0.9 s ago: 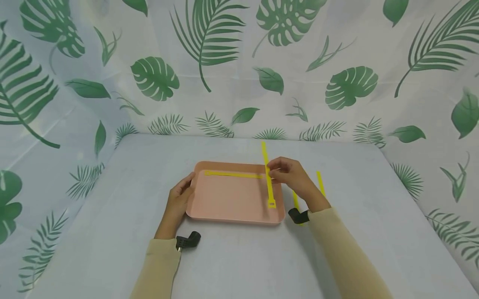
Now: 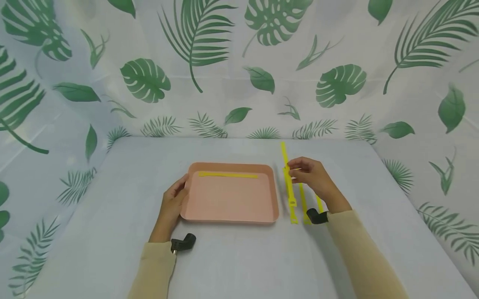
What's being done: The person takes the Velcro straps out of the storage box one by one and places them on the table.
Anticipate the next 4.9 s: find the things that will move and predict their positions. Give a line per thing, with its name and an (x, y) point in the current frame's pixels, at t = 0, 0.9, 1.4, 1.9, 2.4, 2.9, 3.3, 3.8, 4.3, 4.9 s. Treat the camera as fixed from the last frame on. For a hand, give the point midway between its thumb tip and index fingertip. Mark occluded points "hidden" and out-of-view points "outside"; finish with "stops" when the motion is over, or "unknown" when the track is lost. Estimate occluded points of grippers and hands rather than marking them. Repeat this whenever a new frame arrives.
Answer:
yellow Velcro strap: (288, 174) (317, 182) (327, 188) (331, 193) (331, 194) (326, 193) stops
right hand: (296, 169) (322, 177) (331, 182) (335, 187) (336, 190) (336, 187) (329, 178) (314, 171) (297, 167) (278, 163)

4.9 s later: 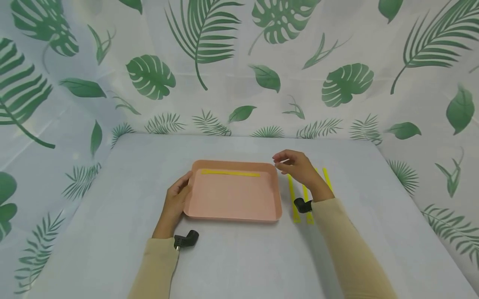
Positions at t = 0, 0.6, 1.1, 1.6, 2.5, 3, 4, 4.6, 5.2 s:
yellow Velcro strap: (231, 173) (231, 173) (231, 173) (231, 173) (231, 176) (234, 171) (253, 169) (268, 170) (285, 177)
right hand: (282, 162) (268, 162) (254, 164) (244, 171) (247, 176) (248, 171) (263, 164) (275, 165) (292, 169)

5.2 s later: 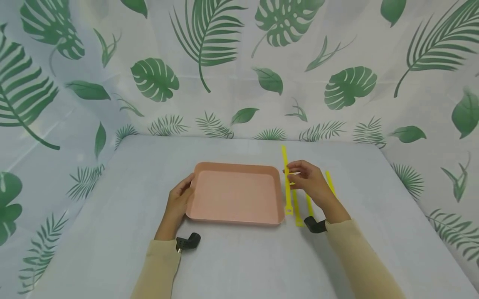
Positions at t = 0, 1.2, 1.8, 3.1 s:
yellow Velcro strap: (287, 179) (330, 189) (345, 195) (349, 200)
right hand: (294, 172) (336, 183) (352, 188) (356, 194)

